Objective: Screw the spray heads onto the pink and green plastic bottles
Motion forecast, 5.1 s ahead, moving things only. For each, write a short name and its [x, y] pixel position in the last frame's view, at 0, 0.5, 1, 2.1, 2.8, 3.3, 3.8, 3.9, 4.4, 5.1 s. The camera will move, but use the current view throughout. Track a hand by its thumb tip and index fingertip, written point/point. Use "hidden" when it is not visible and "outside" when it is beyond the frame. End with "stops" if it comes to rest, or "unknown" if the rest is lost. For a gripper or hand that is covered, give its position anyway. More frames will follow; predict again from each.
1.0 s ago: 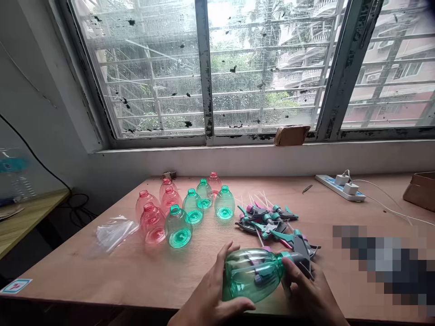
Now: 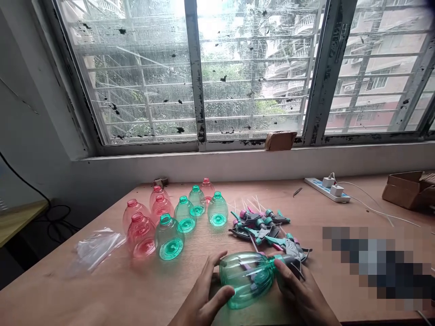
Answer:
left hand: [231, 291]/[226, 252] [242, 320]/[229, 256] [237, 317]/[228, 255] [224, 293]/[222, 248] [228, 294]/[225, 250] outside/[225, 250] [244, 325]/[225, 251] [238, 315]/[226, 253] outside/[228, 255] [236, 321]/[230, 256]
right hand: [276, 259]/[287, 281] [281, 259]/[278, 266] [277, 257]/[275, 267] [274, 261]/[284, 284] [275, 260]/[285, 285] [274, 260]/[283, 281] [274, 261]/[282, 279] [274, 261]/[281, 278] [276, 261]/[278, 275] [276, 260]/[277, 269]

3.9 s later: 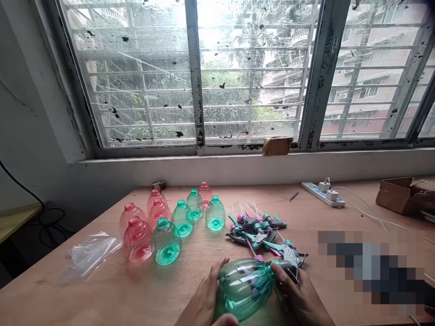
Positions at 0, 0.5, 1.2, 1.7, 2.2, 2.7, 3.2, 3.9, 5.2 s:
left hand: [235, 322]/[224, 258] outside/[226, 260] outside/[227, 261] outside/[227, 261] [232, 310]/[225, 259] [229, 310]/[223, 257] [226, 307]/[222, 255] [229, 311]/[223, 257] [232, 297]/[225, 257]
right hand: [271, 266]/[278, 283] [272, 266]/[275, 280] [272, 265]/[274, 275] [274, 264]/[275, 274] [272, 266]/[275, 270] [272, 265]/[273, 271] [269, 268]/[275, 275] [272, 266]/[271, 271] [270, 269]/[277, 280]

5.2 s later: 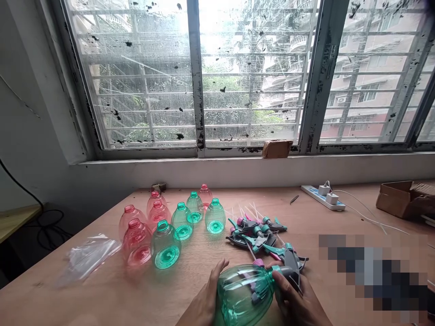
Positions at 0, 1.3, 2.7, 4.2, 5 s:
left hand: [232, 301]/[225, 260] [230, 320]/[225, 262] [231, 307]/[225, 262] [228, 325]/[220, 259] [232, 317]/[223, 259]
right hand: [271, 273]/[277, 284] [271, 271]/[272, 278] [272, 270]/[270, 270] [274, 270]/[272, 277] [273, 271]/[269, 271]

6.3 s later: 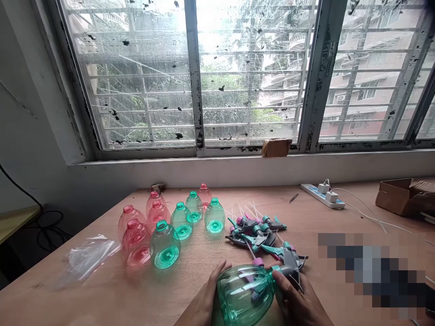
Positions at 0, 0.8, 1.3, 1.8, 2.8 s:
left hand: outside/[224, 261] [230, 320]/[224, 260] [228, 317]/[226, 263] [227, 319]/[224, 262] [230, 324]/[225, 262]

